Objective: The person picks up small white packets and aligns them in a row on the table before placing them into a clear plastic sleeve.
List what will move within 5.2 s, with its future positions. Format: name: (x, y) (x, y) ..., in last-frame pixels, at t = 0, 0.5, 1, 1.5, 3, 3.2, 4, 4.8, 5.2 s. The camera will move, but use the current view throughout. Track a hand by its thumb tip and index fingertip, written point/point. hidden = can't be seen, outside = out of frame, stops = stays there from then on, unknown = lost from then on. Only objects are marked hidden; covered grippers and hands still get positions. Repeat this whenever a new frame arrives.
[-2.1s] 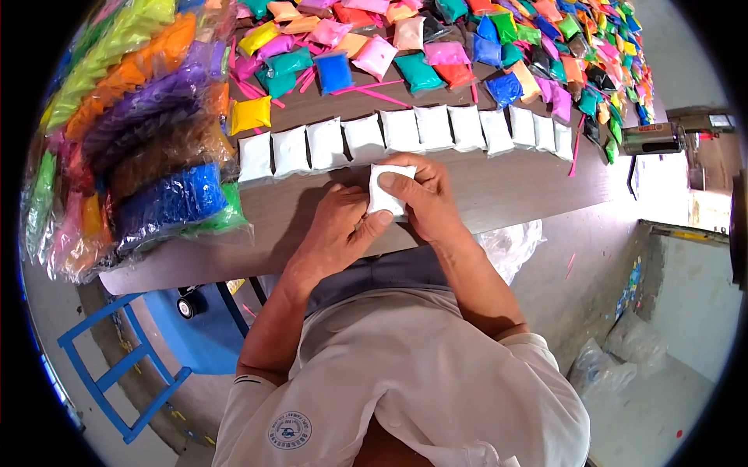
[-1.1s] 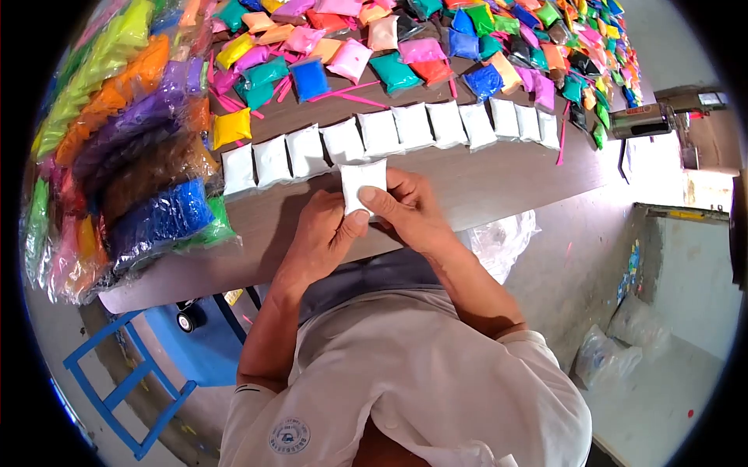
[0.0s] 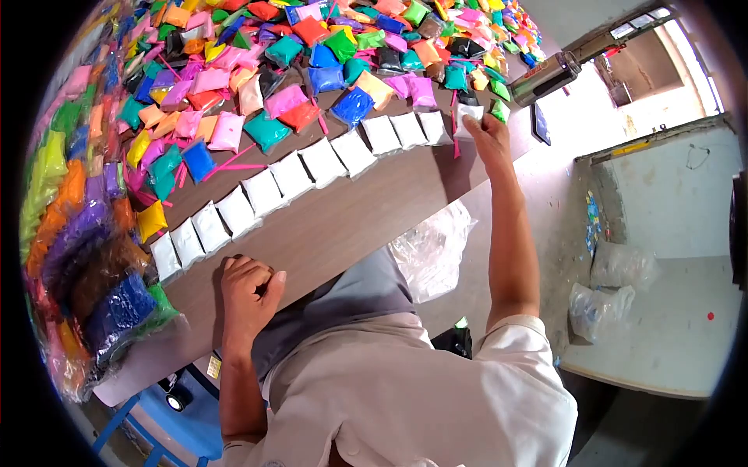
white packet: (469, 120) (456, 119) (451, 122) (441, 125) (453, 125) stops
clear plastic sleeve: hidden hidden hidden hidden hidden hidden hidden (423, 231) (485, 238)
left hand: (281, 274)/(268, 287) (281, 271)/(269, 284) (280, 271)/(267, 283) (280, 273)/(267, 287) (279, 279)/(263, 289) (279, 279)/(262, 291) (280, 270)/(270, 282) (275, 252)/(267, 276) (365, 265)/(347, 273)
right hand: (466, 118)/(474, 132) (456, 115)/(463, 121) (444, 120)/(456, 112) (429, 125)/(440, 116) (265, 199)/(265, 180) (260, 202)/(260, 184) (356, 290)/(373, 296) (421, 233)/(414, 238) (492, 238)/(469, 246)

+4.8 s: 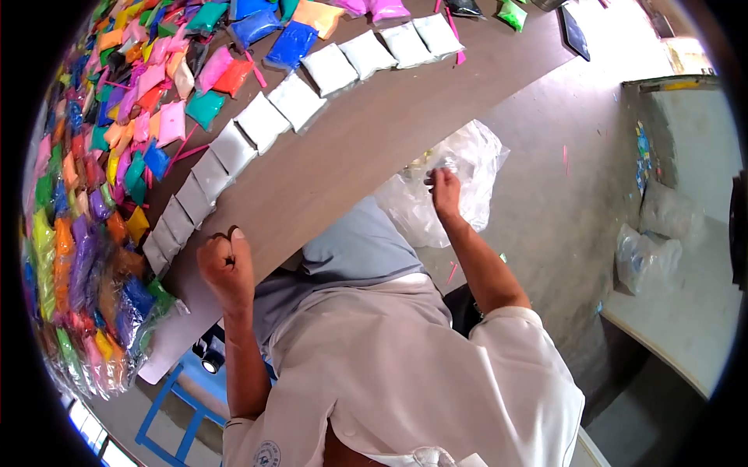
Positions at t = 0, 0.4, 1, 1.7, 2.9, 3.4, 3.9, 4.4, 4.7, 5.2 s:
clear plastic sleeve: (437, 167) (495, 187) (249, 262) (240, 230) (243, 233) (249, 245) (249, 232) (248, 235) (244, 236) (238, 243)
left hand: (235, 232)/(231, 260) (316, 242)/(301, 250) (246, 306)/(233, 274) (213, 271)/(217, 259) (217, 277)/(218, 266) (205, 274)/(212, 266) (207, 275)/(213, 265) (195, 274)/(212, 264) stops
right hand: (434, 169)/(428, 175) (505, 188)/(474, 198) (240, 307)/(230, 274) (224, 312)/(212, 273) (252, 297)/(239, 288) (297, 265)/(289, 246) (252, 326)/(235, 303) (245, 314)/(219, 303) (233, 318)/(224, 306) (226, 324)/(219, 310)

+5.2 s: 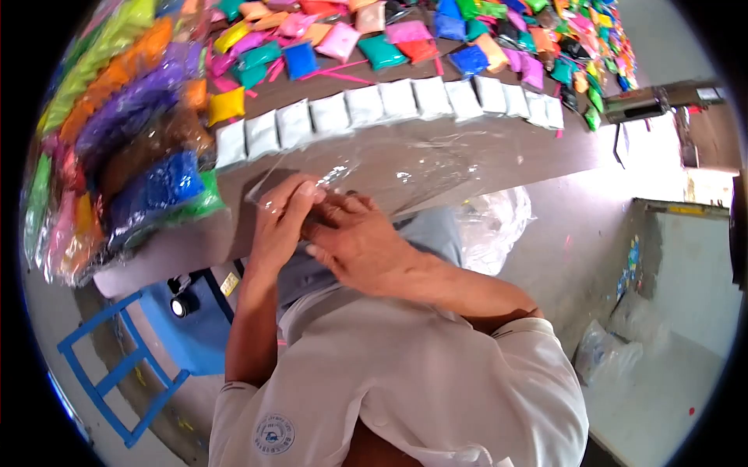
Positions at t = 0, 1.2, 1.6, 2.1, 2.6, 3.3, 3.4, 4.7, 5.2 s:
white packet: (553, 113) (551, 103) (539, 103) (573, 137) (373, 215) (343, 215) (341, 214) (329, 226) (329, 225)
white packet: (535, 109) (535, 109) (534, 106) (564, 138) (344, 224) (321, 220) (322, 223) (316, 233) (316, 232)
white packet: (514, 102) (514, 102) (514, 102) (514, 102) (514, 102) (514, 102) (514, 102) (514, 102) (499, 90)
clear plastic sleeve: (383, 175) (392, 172) (390, 172) (382, 168) (375, 178) (361, 180) (362, 183) (397, 201) (396, 199)
left hand: (308, 184)/(318, 188) (315, 194)/(323, 200) (315, 194)/(324, 199) (315, 197)/(323, 202) (313, 197)/(321, 200) (311, 202)/(316, 188) (311, 201)/(315, 190) (318, 210)/(316, 198) (318, 209)/(316, 197)
right hand: (312, 250)/(307, 233) (560, 121)/(559, 94) (543, 124)/(543, 91) (583, 150)/(570, 126) (374, 230)/(367, 192) (330, 241)/(334, 189) (336, 241)/(335, 197) (528, 118)/(522, 84) (507, 106)/(506, 75)

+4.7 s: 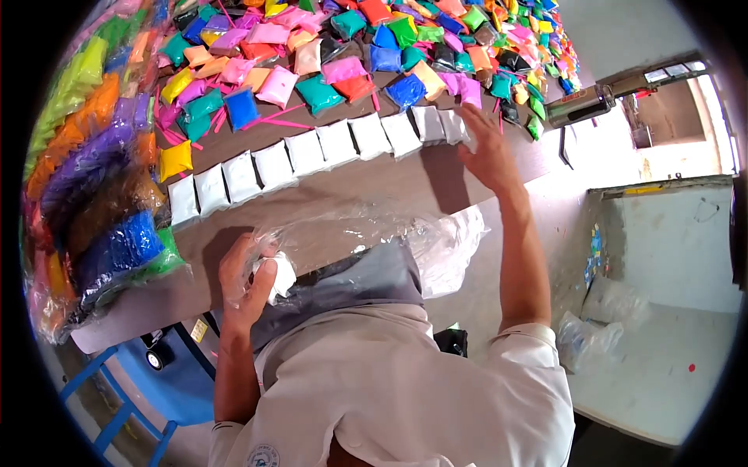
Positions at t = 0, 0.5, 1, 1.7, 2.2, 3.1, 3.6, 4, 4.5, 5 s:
white packet: (452, 125) (437, 119) (432, 110) (337, 256) (309, 260) (304, 261) stops
white packet: (428, 124) (425, 125) (425, 114) (315, 262) (293, 264) stops
white packet: (400, 133) (400, 133) (400, 133) (400, 133) (400, 133) (400, 133) (400, 135) (396, 115) (372, 122) (437, 285)
white packet: (369, 137) (369, 137) (369, 137) (369, 137) (369, 137) (369, 137) (369, 137) (369, 137) (364, 130) (421, 305)
clear plastic sleeve: (345, 245) (343, 243) (345, 244) (321, 241) (314, 236) (324, 247) (330, 247) (337, 245) (335, 240) (323, 243)
left hand: (272, 262)/(268, 250) (271, 261)/(268, 249) (272, 258)/(267, 244) (267, 259)/(265, 246) (258, 251)/(260, 242) stops
right hand: (467, 142)/(458, 110) (445, 133)/(442, 103) (432, 128)/(428, 96) (331, 272)/(330, 236) (305, 297)/(301, 236) (342, 334)/(320, 309) (416, 152)/(397, 120) (410, 138)/(402, 110) (380, 140)/(369, 104) (437, 313)/(411, 265)

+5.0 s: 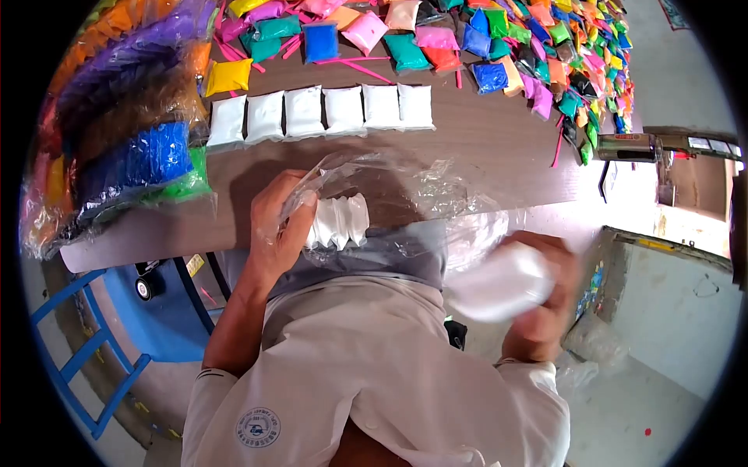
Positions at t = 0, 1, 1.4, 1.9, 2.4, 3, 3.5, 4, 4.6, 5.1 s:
white packet: (510, 278) (385, 206) (386, 208) (387, 209) (386, 209) (387, 209) (383, 207) stops
white packet: (489, 294) (369, 208) (370, 208) (370, 209) (371, 209) (370, 209) stops
white packet: (415, 106) (415, 106) (415, 106) (420, 97) (393, 102) (577, 156) (432, 200) (420, 193) stops
white packet: (381, 106) (381, 106) (381, 106) (381, 106) (378, 106) (561, 168) (412, 202) (402, 196) stops
clear plastic sleeve: (386, 204) (377, 193) (381, 199) (388, 201) (385, 198) (384, 197) (379, 197) (375, 196) (370, 199) (373, 192)
left hand: (310, 196)/(314, 184) (297, 191)/(309, 184) (298, 195)/(309, 187) (300, 197)/(307, 190) (300, 194)/(310, 189) (299, 194)/(308, 181) (291, 191)/(304, 184) stops
right hand: (517, 306)/(496, 253) (382, 239)/(401, 185) (485, 113)/(487, 89) (418, 122)/(417, 85) (393, 133)/(392, 87) (582, 183)/(574, 125) (411, 203)/(433, 182) (419, 205)/(429, 176) (432, 202)/(434, 180) (380, 96)/(375, 64)

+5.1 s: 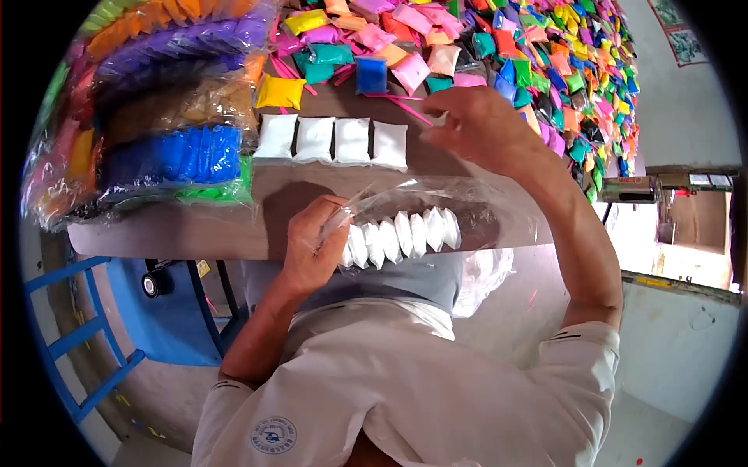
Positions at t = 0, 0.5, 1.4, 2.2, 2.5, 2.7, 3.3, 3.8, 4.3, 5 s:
white packet: (389, 145) (389, 127) (562, 133) (477, 218) (474, 225) (473, 224) (475, 222) (472, 225) (466, 228) (476, 223)
white packet: (352, 140) (352, 140) (535, 139) (461, 221) (461, 227) (460, 226) (462, 226) (460, 227) (454, 229) (463, 227)
white packet: (314, 139) (314, 139) (314, 139) (314, 139) (314, 139) (314, 139) (314, 139) (314, 139) (313, 132) (506, 231)
clear plastic sleeve: (415, 222) (409, 222) (423, 226) (424, 229) (424, 232) (424, 231) (426, 225) (417, 220) (407, 225) (430, 227)
right hand: (431, 138)/(429, 109) (395, 153)/(382, 103) (543, 172)/(528, 99) (466, 230)/(476, 206) (478, 232)/(481, 215) (479, 237)/(480, 217) (537, 248)/(530, 236) (352, 114)/(352, 96) (331, 144)/(339, 133) (508, 247)/(520, 235)

